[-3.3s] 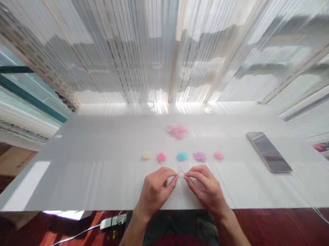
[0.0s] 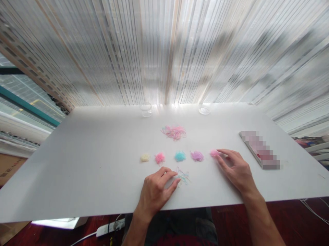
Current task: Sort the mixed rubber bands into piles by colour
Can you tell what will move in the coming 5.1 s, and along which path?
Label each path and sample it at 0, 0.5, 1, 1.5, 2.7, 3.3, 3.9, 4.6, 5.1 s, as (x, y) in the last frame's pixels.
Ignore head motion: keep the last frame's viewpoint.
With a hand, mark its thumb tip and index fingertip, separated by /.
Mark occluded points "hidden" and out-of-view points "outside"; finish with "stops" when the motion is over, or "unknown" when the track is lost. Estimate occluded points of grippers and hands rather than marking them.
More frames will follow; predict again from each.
right hand: (216, 156)/(216, 150) (216, 155)/(213, 153) (216, 159)/(213, 157) (185, 179)/(183, 175) (186, 177)/(182, 177) (186, 178)/(183, 176) (186, 178)/(182, 179) stops

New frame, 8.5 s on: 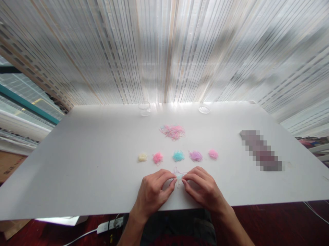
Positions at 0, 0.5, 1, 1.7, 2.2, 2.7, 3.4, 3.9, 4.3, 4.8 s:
yellow rubber band: (177, 180) (173, 177) (141, 158) hidden hidden hidden hidden hidden hidden hidden
left hand: (174, 179)/(176, 179) (168, 177)/(170, 178) (138, 158)/(138, 158) (170, 174)/(173, 174) (176, 177)/(178, 177) (174, 177)/(176, 177) (173, 176)/(176, 177) (178, 180)/(178, 175) (176, 181)/(179, 180) (175, 180)/(177, 180)
right hand: (185, 179)/(182, 182) (186, 179)/(183, 181) (186, 178)/(183, 181) (186, 179)/(181, 176) (184, 179)/(179, 176) (187, 176)/(181, 174) (188, 173)/(186, 176) (186, 176)/(183, 177) (185, 179)/(182, 180) (185, 179)/(182, 180)

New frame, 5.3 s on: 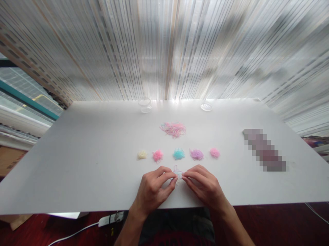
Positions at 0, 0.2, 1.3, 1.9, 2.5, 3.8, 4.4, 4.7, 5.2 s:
purple rubber band: hidden hidden hidden (184, 174) (197, 162) (199, 155) hidden hidden hidden
left hand: (175, 178)/(177, 178) (174, 177)/(176, 178) (175, 178)/(179, 177) (174, 177)/(177, 177) (173, 176)/(176, 177) (174, 177)/(176, 178) (175, 176)/(176, 171) stops
right hand: (186, 177)/(182, 178) (186, 177)/(183, 178) (185, 178)/(180, 179) (188, 174)/(185, 177) (202, 164)/(200, 164) (201, 155)/(200, 155) (185, 175)/(182, 170) (183, 176)/(180, 174) (183, 174)/(181, 175)

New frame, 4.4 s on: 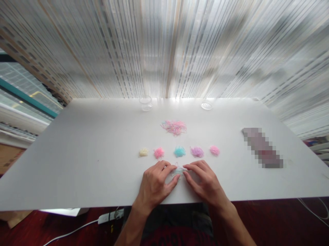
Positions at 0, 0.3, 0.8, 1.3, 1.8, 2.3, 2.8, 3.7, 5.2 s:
left hand: (176, 173)/(177, 168) (174, 172)/(176, 169) (174, 172)/(176, 170) (175, 174)/(178, 172) (175, 173)/(177, 173) (178, 173)/(178, 163) (176, 173)/(178, 167) (175, 173)/(178, 173) (176, 175)/(179, 175)

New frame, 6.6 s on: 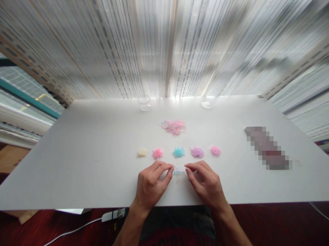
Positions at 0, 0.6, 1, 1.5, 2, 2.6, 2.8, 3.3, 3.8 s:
turquoise rubber band: (175, 167) (177, 148) stops
left hand: (171, 168)/(174, 168) (172, 151)/(174, 149) (169, 159)/(171, 156) (172, 171)/(175, 166) (167, 161)/(173, 156) (170, 147)/(179, 142) (170, 147)/(179, 141) (178, 173)/(182, 169) (176, 172)/(180, 170)
right hand: (188, 169)/(185, 167) (190, 169)/(187, 170) (190, 169)/(187, 170) (182, 173)/(179, 171) (184, 170)/(181, 171) (186, 169)/(183, 170) (186, 169)/(183, 170) (187, 172)/(183, 172) (184, 173)/(181, 171)

